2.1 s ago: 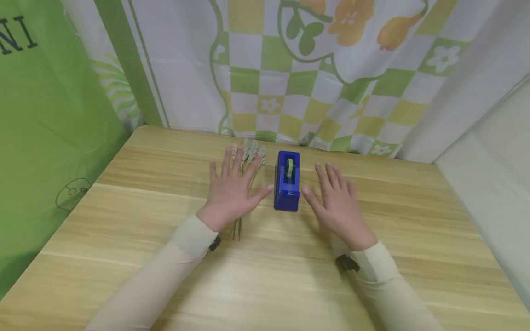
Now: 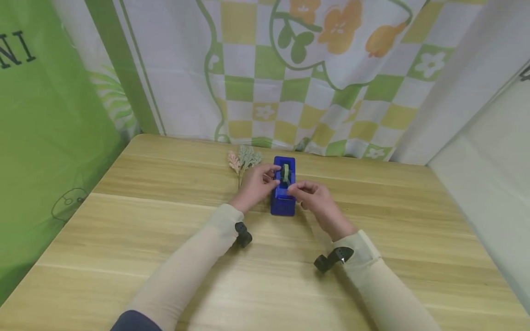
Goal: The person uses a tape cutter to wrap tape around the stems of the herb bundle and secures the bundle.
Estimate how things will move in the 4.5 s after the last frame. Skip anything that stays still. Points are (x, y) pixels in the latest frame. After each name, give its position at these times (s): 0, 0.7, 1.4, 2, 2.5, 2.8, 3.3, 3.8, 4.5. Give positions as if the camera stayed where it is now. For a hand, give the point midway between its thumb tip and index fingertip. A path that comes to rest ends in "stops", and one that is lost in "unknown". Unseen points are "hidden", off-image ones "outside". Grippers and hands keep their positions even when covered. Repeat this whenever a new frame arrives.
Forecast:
clear tape strip: (286, 186) (287, 185) (288, 186) (287, 188) (288, 191) (288, 193) (288, 194) (287, 197) (287, 200)
right hand: (293, 190) (294, 189) (292, 193) (291, 201) (292, 206) (291, 208) (291, 210) (291, 214) (290, 220)

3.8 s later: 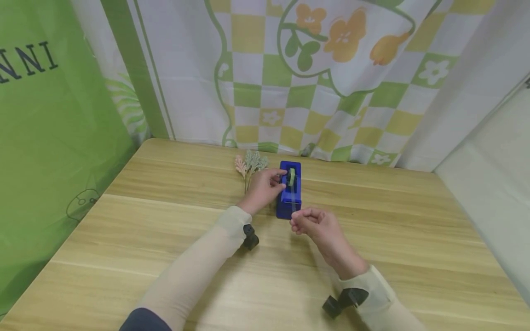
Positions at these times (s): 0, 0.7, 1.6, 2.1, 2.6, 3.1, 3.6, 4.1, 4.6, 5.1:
clear tape strip: (293, 200) (293, 203) (293, 207) (293, 209) (293, 211) (293, 212) (293, 215) stops
left hand: (290, 178) (290, 178) (290, 178) (290, 178) (290, 177) (290, 177) (290, 178) (273, 177) (252, 201) (256, 205)
right hand: (297, 216) (295, 223) (296, 231) (296, 235) (296, 239) (295, 243) (294, 244) (298, 246) stops

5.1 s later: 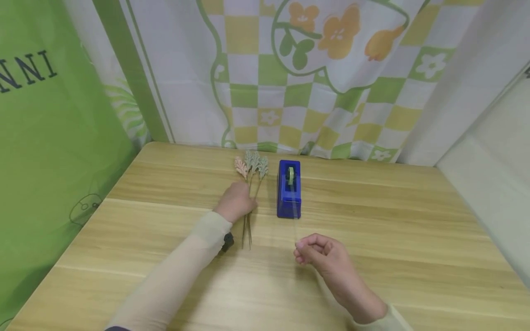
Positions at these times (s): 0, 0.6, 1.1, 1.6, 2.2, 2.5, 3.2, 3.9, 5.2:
pink and green herb bundle: (250, 181) (251, 182) (250, 180) (252, 178) (252, 171) (253, 163) (248, 184) (248, 224) (307, 226)
left hand: (255, 205) (253, 203) (253, 198) (248, 195) (243, 192) (240, 187) (217, 210) (207, 241) (269, 239)

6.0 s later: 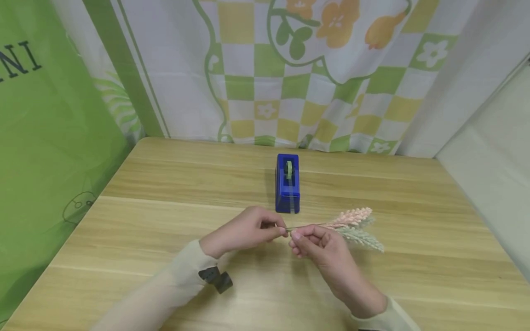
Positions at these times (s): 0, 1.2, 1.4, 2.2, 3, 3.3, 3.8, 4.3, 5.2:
right hand: (295, 236) (295, 239) (295, 239) (295, 239) (294, 233) (294, 231) (294, 231) (293, 231) (288, 255)

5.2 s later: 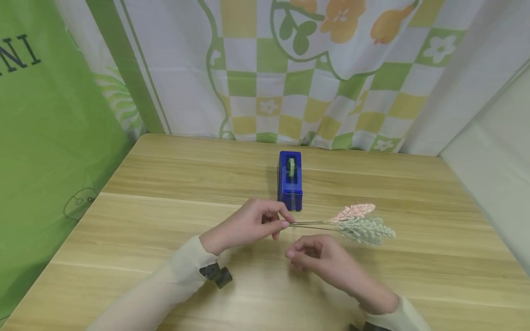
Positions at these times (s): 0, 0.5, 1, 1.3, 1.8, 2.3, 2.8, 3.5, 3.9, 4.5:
pink and green herb bundle: (332, 224) (347, 222) (344, 222) (345, 223) (345, 221) (345, 225) (348, 226) stops
right hand: (291, 253) (306, 223) (300, 225) (300, 225) (302, 224) (302, 226) (304, 230) stops

